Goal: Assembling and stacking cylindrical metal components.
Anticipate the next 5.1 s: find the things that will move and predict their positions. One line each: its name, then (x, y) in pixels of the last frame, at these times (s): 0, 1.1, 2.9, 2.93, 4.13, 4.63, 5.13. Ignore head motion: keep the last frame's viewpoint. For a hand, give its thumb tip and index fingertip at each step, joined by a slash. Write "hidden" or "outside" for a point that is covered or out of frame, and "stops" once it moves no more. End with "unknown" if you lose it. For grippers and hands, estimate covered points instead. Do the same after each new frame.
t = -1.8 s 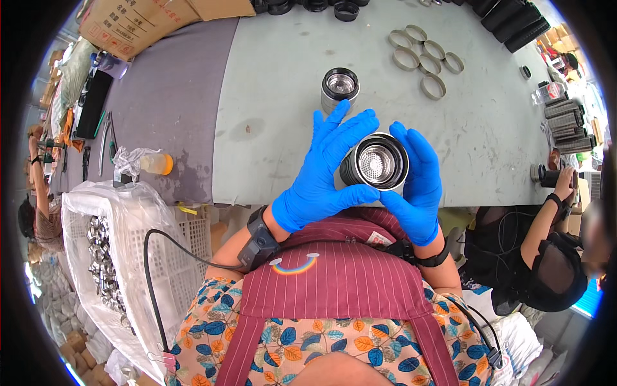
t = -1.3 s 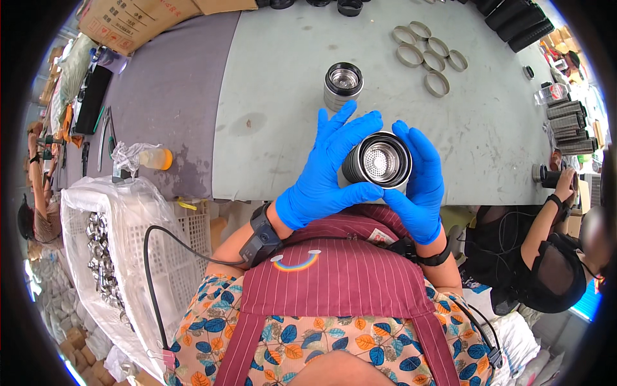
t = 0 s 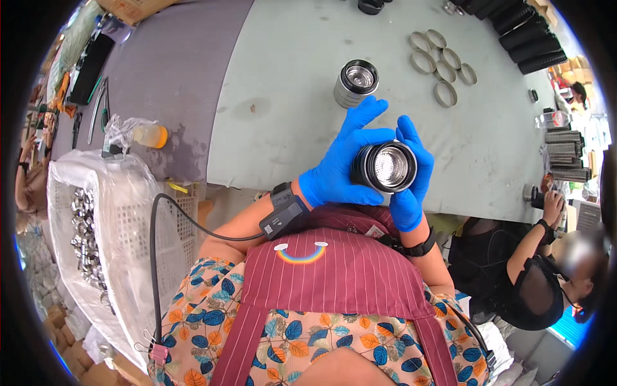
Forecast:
thin steel ring: (391, 167) (364, 76) (364, 76) (364, 76) (364, 76) hidden hidden
thin steel ring: (445, 94) (445, 94) (389, 163) (389, 163) (382, 162) (381, 65) (372, 72)
black lid with steel strainer: (390, 167) (366, 70) (366, 70) (366, 70) (366, 70) hidden hidden
black lid with steel strainer: hidden (392, 171) (388, 164) (387, 164) (383, 161) (386, 58) (374, 66)
black lid with steel strainer: hidden hidden hidden hidden hidden (389, 167) (383, 182)
left hand: (384, 201)/(391, 130) (391, 206)/(398, 145) (385, 195)/(388, 122) (385, 195)/(388, 122) (380, 198)/(381, 122) (385, 200)/(387, 130) (379, 214)/(387, 145)
right hand: (401, 197)/(406, 139) (394, 77)/(425, 45) (377, 187)/(408, 130) (378, 187)/(407, 130) (398, 202)/(427, 130) (372, 73)/(384, 38) (426, 47)/(409, 17)

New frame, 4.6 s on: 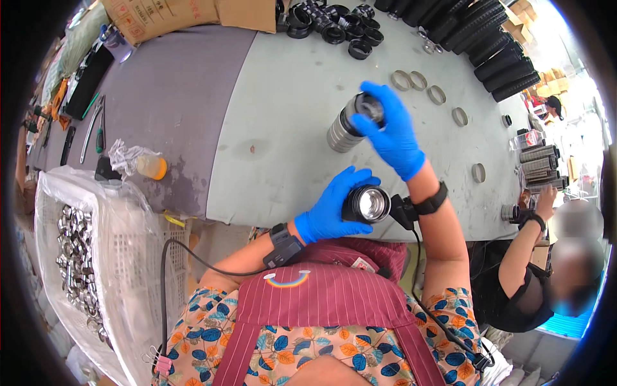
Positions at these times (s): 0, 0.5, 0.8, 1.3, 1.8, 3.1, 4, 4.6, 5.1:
thin steel ring: (400, 80) (400, 80) (398, 85) (390, 202) (379, 207) (368, 209) (366, 208) (360, 202) (387, 173)
black lid with steel strainer: (367, 109) (356, 116) stops
black lid with steel strainer: (370, 204) (366, 217) (367, 217) (369, 204) (371, 203) (365, 207) (367, 205) (362, 201) (402, 172)
left hand: (368, 232)/(368, 171) (364, 245)/(368, 185) (361, 249)/(369, 183) (356, 241)/(350, 158) (370, 233)/(370, 162) (365, 235)/(372, 181) (366, 235)/(369, 183) (358, 233)/(355, 168) (362, 231)/(358, 172)
right hand: (355, 121)/(365, 88) (401, 89)/(387, 61) (406, 96)/(386, 73) (378, 226)/(412, 174) unknown

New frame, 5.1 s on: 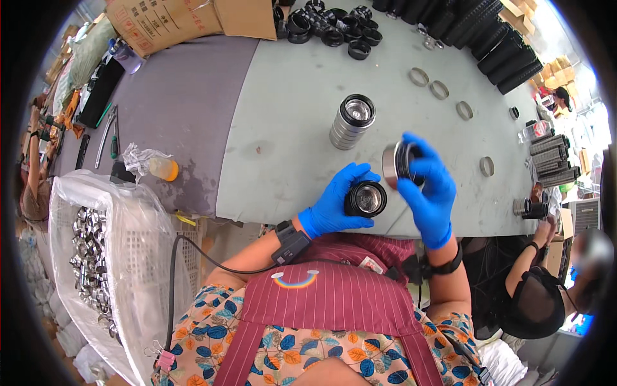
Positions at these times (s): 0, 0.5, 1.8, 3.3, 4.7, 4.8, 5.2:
thin steel ring: (393, 165) (359, 108) stops
thin steel ring: (418, 77) (418, 77) (417, 193) (372, 200) (366, 200) stops
black lid with steel strainer: (408, 163) (361, 103) stops
left hand: (372, 226)/(368, 167) (366, 233)/(366, 176) (327, 187)/(330, 159) (365, 220)/(370, 166) (364, 229)/(368, 171) (367, 232)/(367, 168) (370, 223)/(364, 161)
right hand: (391, 180)/(402, 162) (368, 106)/(373, 68) (393, 211)/(426, 167) (356, 219)/(382, 172) (368, 225)/(385, 177) (374, 228)/(395, 182) (369, 219)/(362, 190)

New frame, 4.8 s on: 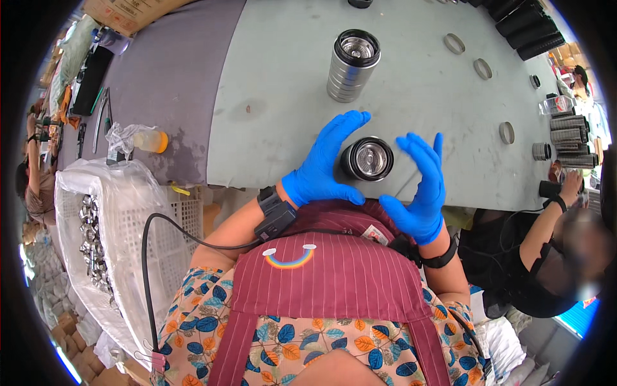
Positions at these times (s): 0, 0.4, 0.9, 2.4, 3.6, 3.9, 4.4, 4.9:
thin steel ring: (370, 159) (369, 159) (369, 158) (353, 45) stops
thin steel ring: (453, 43) (453, 43) (453, 43) (414, 100) (369, 157) (366, 158) (365, 156) (365, 34)
black lid with steel strainer: (371, 158) (371, 157) (370, 157) (353, 38) stops
black lid with steel strainer: hidden hidden hidden (366, 158) (369, 157) (365, 157) (364, 155) (368, 26)
left hand: (370, 198)/(368, 123) (374, 187)/(365, 116) (375, 186)/(366, 115) (345, 163)/(353, 111) (368, 184)/(371, 125) (365, 182)/(369, 127) (362, 184)/(370, 132) (364, 190)/(360, 115)
right hand: (377, 193)/(401, 140) (372, 182)/(362, 149) (358, 180)/(377, 129) (417, 120)/(423, 75) (364, 177)/(389, 134) (365, 179)/(386, 132) (366, 183)/(378, 137) (361, 176)/(383, 126)

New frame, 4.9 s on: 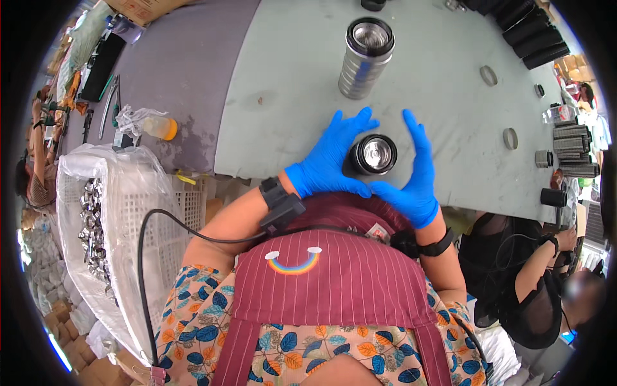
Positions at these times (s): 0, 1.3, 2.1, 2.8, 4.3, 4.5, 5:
thin steel ring: (489, 75) hidden (405, 148) (381, 156) (376, 156) (374, 152) (394, 139)
black lid with steel strainer: hidden (369, 164) (380, 156) (378, 155) (375, 155) (375, 150) (403, 140)
left hand: (373, 188)/(372, 114) (370, 191)/(374, 137) (370, 179)/(367, 113) unknown
right hand: (372, 173)/(395, 124) (476, 63)/(489, 47) (396, 172)/(422, 124) (375, 177)/(399, 132) (373, 182)/(386, 138) (382, 169)/(400, 123) (387, 141)/(401, 115)

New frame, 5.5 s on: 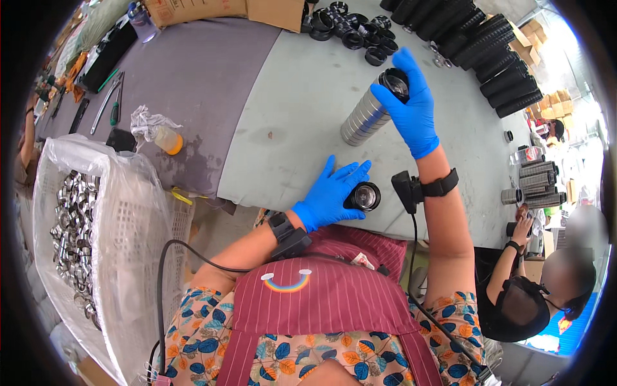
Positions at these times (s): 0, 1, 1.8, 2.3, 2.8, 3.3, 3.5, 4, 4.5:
stack of steel-banded lids: (371, 111) (384, 107) (441, 173) (454, 185) (473, 204) (486, 207) (481, 211) (502, 212) (510, 213)
thin steel ring: (389, 90) (387, 80) (452, 129) (472, 142) (485, 159) (505, 166) (497, 172) (512, 172) (514, 174)
black lid with steel strainer: (394, 84) (387, 69) (452, 116) (474, 131) (488, 149) (508, 158) (500, 164) (513, 164) hidden
left hand: (363, 218)/(367, 164) (407, 66)/(417, 57) (475, 124)/(473, 116) (482, 160)/(492, 134) (500, 143)/(492, 151) (520, 155)/(514, 161) (520, 165)/(514, 173) (534, 166)/(529, 173) (534, 170)/(520, 176)
right hand: (373, 89)/(397, 55) (361, 153)/(376, 131) (410, 229)/(414, 204) (425, 236)/(426, 214) (468, 252)/(455, 225) (467, 236)/(461, 219) (466, 235)/(459, 212) (492, 252)/(496, 234) (503, 258)/(507, 240)

